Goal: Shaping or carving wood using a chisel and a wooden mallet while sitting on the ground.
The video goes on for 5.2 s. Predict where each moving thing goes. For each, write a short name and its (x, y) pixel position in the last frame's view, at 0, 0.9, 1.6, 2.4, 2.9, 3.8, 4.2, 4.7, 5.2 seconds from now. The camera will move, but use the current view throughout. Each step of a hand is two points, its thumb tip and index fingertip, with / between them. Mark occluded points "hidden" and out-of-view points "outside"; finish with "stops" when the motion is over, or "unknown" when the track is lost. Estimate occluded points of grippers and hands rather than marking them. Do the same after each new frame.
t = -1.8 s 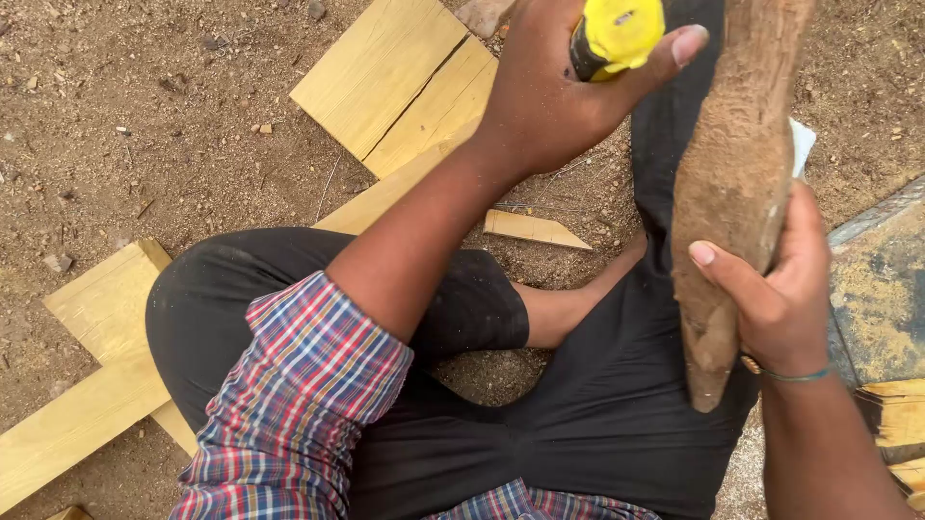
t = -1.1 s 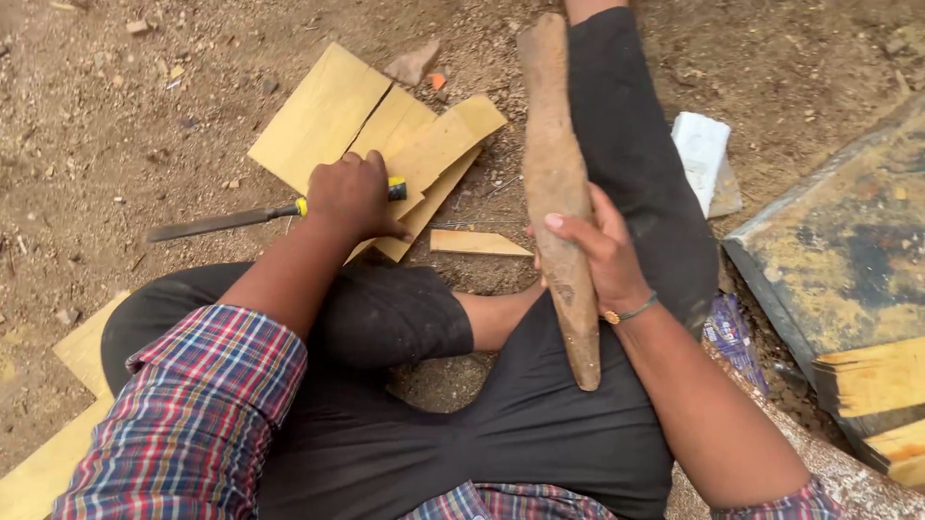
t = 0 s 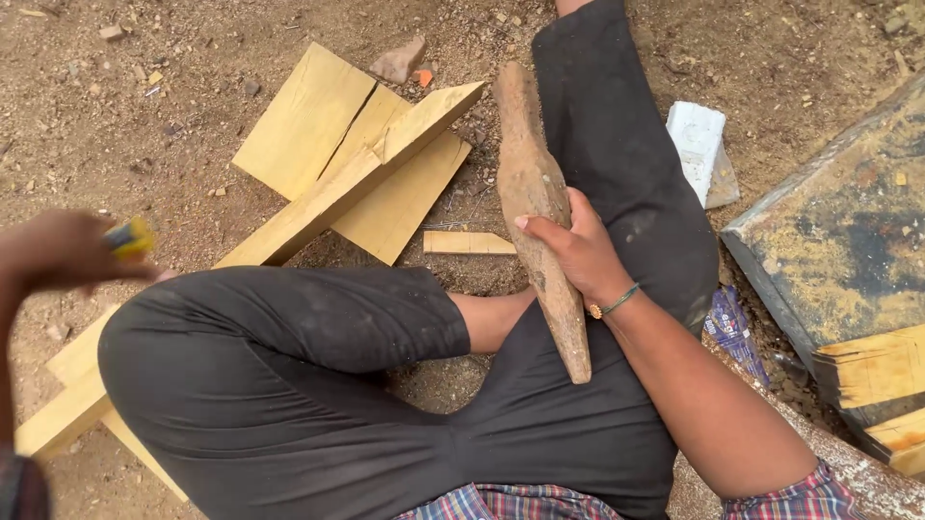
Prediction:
chisel with yellow and black handle: (127, 238) (113, 414) (12, 500) (127, 418) (150, 102) (352, 101) (365, 126) stops
club-shaped wooden mallet: (536, 209) (528, 218) (530, 212) (537, 210) (543, 197) (546, 187) stops
long notched wooden plank: (282, 234) (305, 232) (291, 242) (265, 237) stops
left hand: (158, 280)/(116, 269) (128, 427)/(120, 416) (156, 425)/(123, 425) (149, 418)/(130, 391) (126, 69)/(133, 58) (434, 108)/(389, 134) (436, 142)/(396, 151) stops
right hand: (523, 220)/(533, 195) (514, 238)/(530, 194) (517, 229)/(530, 194) (519, 225)/(543, 188) (526, 207)/(544, 184) (531, 196)/(546, 180) stops

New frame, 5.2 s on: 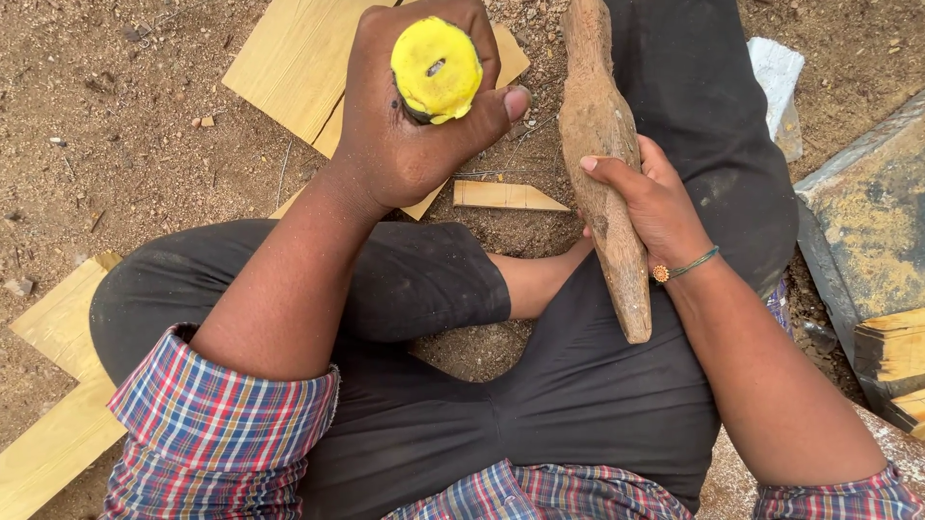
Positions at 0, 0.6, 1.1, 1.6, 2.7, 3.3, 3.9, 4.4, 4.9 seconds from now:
chisel with yellow and black handle: (434, 72) (433, 66) (430, 64) (440, 68) (498, 140) (496, 138) (493, 131) (487, 127) (470, 94)
club-shaped wooden mallet: (601, 147) (602, 147) (601, 146) (627, 131) (733, 143) (715, 144) (753, 142) (774, 137) (812, 140)
left hand: (530, 97)/(470, 105) (524, 96)/(474, 102) (528, 89)/(468, 98) (526, 102)/(470, 104) (534, 171)/(516, 129) (534, 173)/(524, 117) (538, 161)/(521, 111) (535, 156)/(514, 114) (522, 125)/(486, 105)
right hand: (590, 160)/(598, 138) (589, 158)/(597, 138) (589, 157)/(596, 139) (610, 172)/(648, 117) (695, 343)/(752, 181) (674, 311)/(776, 128) (702, 305)/(791, 151) (718, 308)/(775, 189) (763, 313)/(767, 240)

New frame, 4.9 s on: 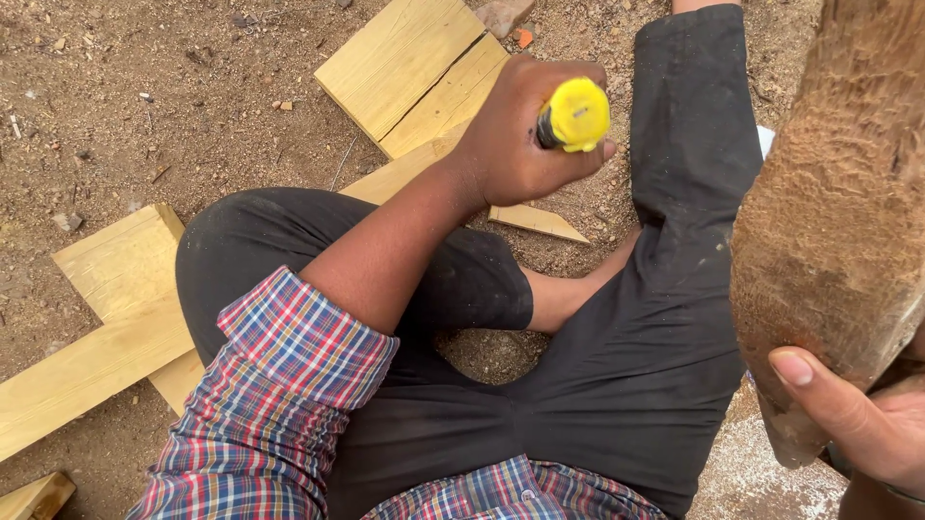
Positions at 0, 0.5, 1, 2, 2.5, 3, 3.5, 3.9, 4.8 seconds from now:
chisel with yellow and black handle: (572, 117) (586, 89) (579, 123) (580, 101) (585, 120) (570, 93) (556, 116) (571, 132) (581, 144)
club-shaped wooden mallet: (841, 209) (855, 230) (700, 189) (874, 270) (749, 157) (689, 164) (701, 169) (770, 172) (683, 202)
left hand: (613, 152)/(583, 129) (627, 129)/(603, 105) (619, 150)/(613, 107) (608, 144)/(593, 117) (604, 152)/(597, 118) (602, 134)/(588, 106) (587, 141)/(571, 100) (608, 158)/(577, 138) (605, 176)/(613, 134)
right hand: (786, 350)/(792, 289) (800, 361)/(804, 295) (741, 339)/(825, 202) (770, 361)/(806, 264) (719, 331)/(763, 217) (709, 310)/(787, 155) (702, 324)/(791, 150) (730, 311)/(873, 127) (703, 329)/(776, 192)

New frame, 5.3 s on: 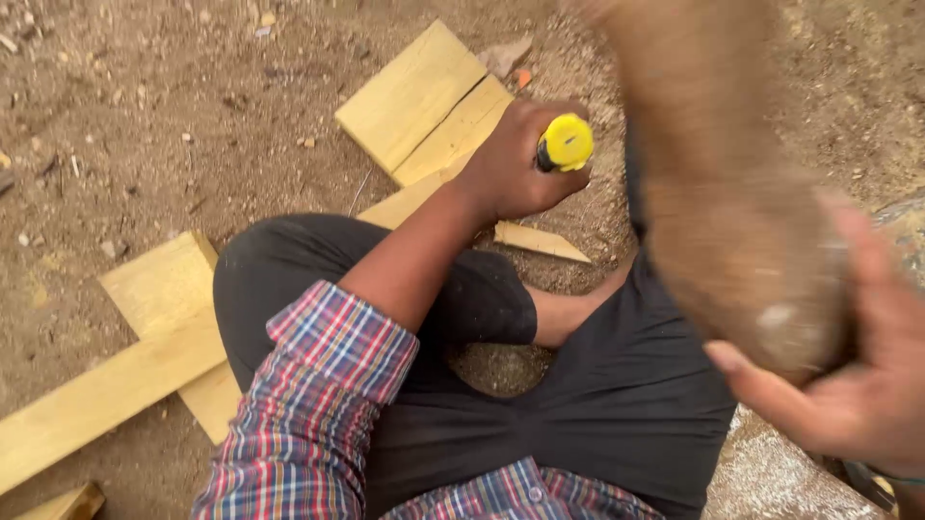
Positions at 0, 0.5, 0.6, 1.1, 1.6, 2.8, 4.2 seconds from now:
chisel with yellow and black handle: (564, 144) (580, 162) (585, 167) (583, 181) (565, 165) (566, 158) (548, 142)
club-shaped wooden mallet: (723, 202) (824, 209) (824, 211) (706, 227) (708, 203) (716, 213) (718, 204)
left hand: (595, 171)/(587, 131) (603, 193)/(596, 158) (603, 199)/(603, 157) (597, 203)/(596, 168) (581, 201)/(581, 164) (608, 181)/(570, 169) (578, 168)/(558, 149)
right hand: (723, 339)/(759, 226) (812, 296)/(739, 305) (830, 301)/(752, 297) (701, 343)/(768, 218) (677, 332)/(744, 213) (696, 313)/(782, 198) (687, 329)/(762, 199)

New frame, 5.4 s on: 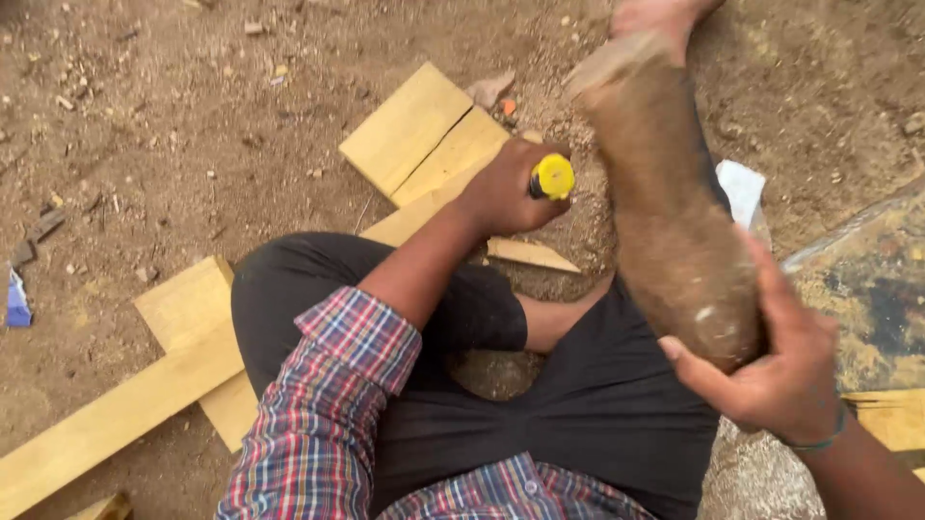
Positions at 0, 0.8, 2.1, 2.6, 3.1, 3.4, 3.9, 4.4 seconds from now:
chisel with yellow and black handle: (551, 178) hidden (397, 201) (365, 169) (360, 168) (387, 186) (324, 205) (446, 112)
club-shaped wooden mallet: (672, 217) (595, 245) (658, 226) (661, 234) (643, 228) (635, 227) (634, 229) (609, 224)
long notched wooden plank: (395, 228) (395, 228) (426, 220) (358, 210) (349, 213) (355, 223) (435, 192) (364, 229)
left hand: (566, 209)/(564, 184) (542, 201)/(549, 176) (402, 252)/(377, 199) (372, 212)/(350, 194) (380, 212)/(347, 186) (397, 230)/(368, 195) (418, 263)/(389, 215) (494, 135)/(455, 125)
right hand: (666, 347)/(722, 229) (626, 327)/(657, 214) (602, 243)/(596, 199) (607, 243)/(592, 206) (599, 242)/(586, 205) (593, 242)/(585, 205) (590, 239)/(588, 204) (570, 252)/(608, 217)

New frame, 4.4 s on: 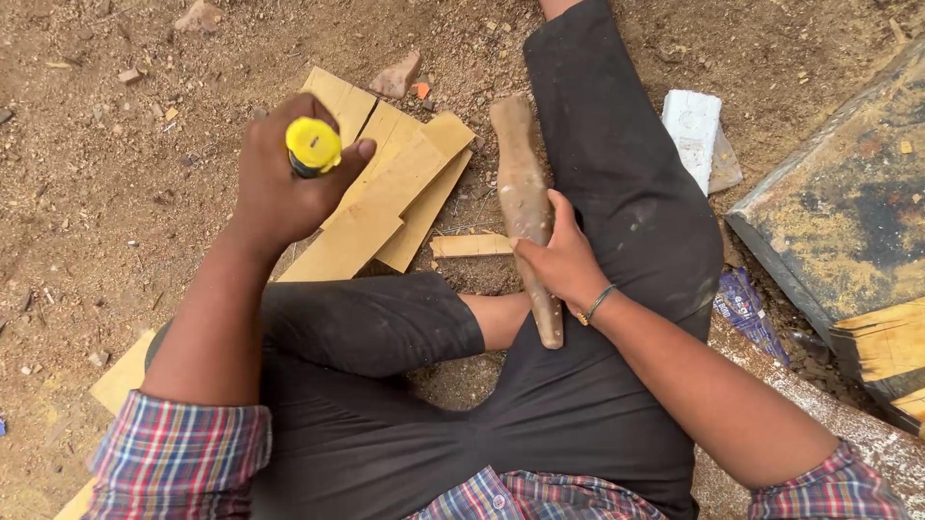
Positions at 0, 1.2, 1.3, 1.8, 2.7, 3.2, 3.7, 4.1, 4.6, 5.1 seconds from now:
chisel with yellow and black handle: (311, 147) (424, 206) (426, 206) (424, 199) (421, 189) hidden hidden hidden (411, 220) (420, 184)
club-shaped wooden mallet: (526, 209) (472, 255) (443, 270) stops
left hand: (371, 155)/(328, 157) (437, 232)/(438, 203) (437, 235)/(439, 206) (450, 225)/(457, 198) (454, 201)/(455, 141) (451, 175)/(424, 125) (413, 197)/(433, 146) (446, 230)/(449, 172) (439, 223)/(438, 164) (448, 203)/(441, 174)
right hand: (514, 240)/(550, 190) (454, 232)/(436, 204) (454, 212)/(437, 183) (289, 137)/(274, 81) (206, 195)/(161, 87) (242, 190)/(236, 106) (251, 234)/(246, 129) (254, 223)/(242, 111) (201, 224)/(188, 88) (36, 284)/outside

